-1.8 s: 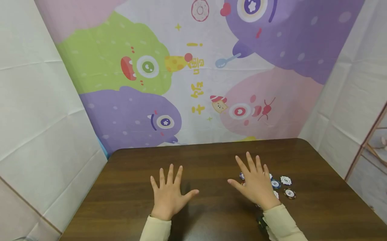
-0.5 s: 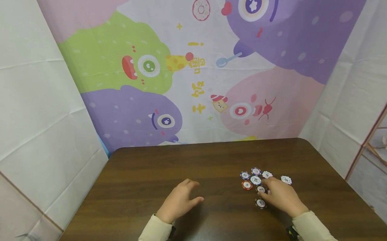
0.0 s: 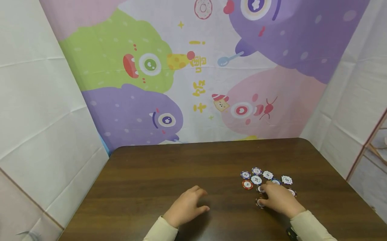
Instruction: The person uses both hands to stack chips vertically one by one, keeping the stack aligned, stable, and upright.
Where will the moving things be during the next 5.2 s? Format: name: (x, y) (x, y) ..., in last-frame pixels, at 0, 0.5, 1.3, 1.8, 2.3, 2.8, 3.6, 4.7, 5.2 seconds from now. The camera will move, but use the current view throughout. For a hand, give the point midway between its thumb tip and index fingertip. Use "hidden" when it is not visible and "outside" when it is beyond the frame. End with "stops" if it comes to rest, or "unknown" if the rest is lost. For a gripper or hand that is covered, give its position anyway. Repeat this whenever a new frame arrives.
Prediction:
brown poker chip: (260, 203) (260, 203) (260, 203) (260, 203) (249, 202) (235, 204) (223, 209) (220, 210) (219, 211)
left hand: (206, 197) (208, 204) (209, 206) (210, 206) (213, 204) (215, 206) (215, 209) stops
right hand: (253, 193) (255, 197) (252, 199) (254, 201) (243, 200) (230, 201) (220, 206) (215, 207) (224, 192)

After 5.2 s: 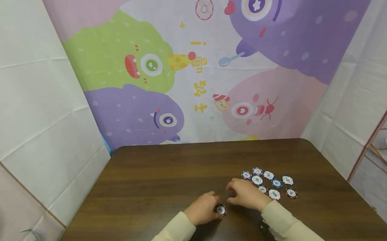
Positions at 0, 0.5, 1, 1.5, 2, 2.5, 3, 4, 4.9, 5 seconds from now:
red poker chip: (248, 184) (248, 184) (248, 184) (248, 184) (247, 184) (248, 184) (247, 183) (230, 198) (223, 208) (222, 209)
right hand: (224, 192) (238, 180) (246, 182) (246, 183) (245, 183) (245, 183) (245, 182) (227, 195) (221, 205) (221, 206)

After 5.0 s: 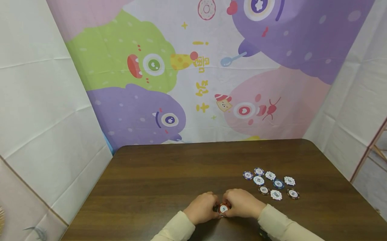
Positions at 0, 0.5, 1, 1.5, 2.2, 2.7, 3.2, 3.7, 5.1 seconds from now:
right hand: (222, 206) (220, 208) (219, 208) (222, 201) (235, 176) (241, 173) (244, 176) (244, 174) (238, 177)

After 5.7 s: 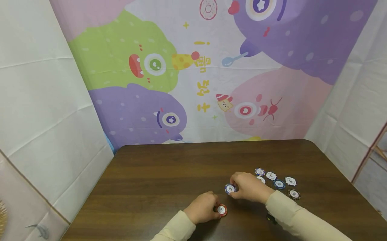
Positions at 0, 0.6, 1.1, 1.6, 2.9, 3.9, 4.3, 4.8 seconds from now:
purple poker chip: (230, 189) (224, 203) (222, 208) stops
right hand: (228, 186) (223, 200) (220, 205) (220, 206) (227, 190) (263, 187) (270, 192) (271, 195)

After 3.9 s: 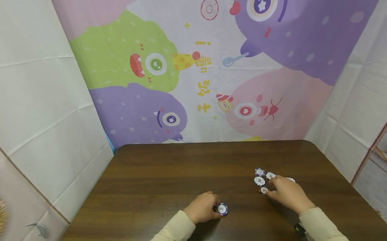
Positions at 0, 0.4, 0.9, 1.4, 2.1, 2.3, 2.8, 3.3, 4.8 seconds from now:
white poker chip: (276, 195) (276, 195) (276, 195) (276, 195) (275, 194) (275, 194) (274, 192) (264, 187) (224, 202)
right hand: (263, 188) (270, 192) (271, 195) (271, 194) (271, 194) (271, 193) (271, 191) (259, 185) (221, 198)

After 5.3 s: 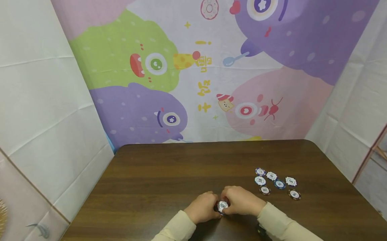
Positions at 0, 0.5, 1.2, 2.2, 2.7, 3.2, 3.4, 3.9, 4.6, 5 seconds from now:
right hand: (221, 203) (220, 205) (219, 205) (225, 192) (245, 181) (257, 184) (259, 186) (259, 188) stops

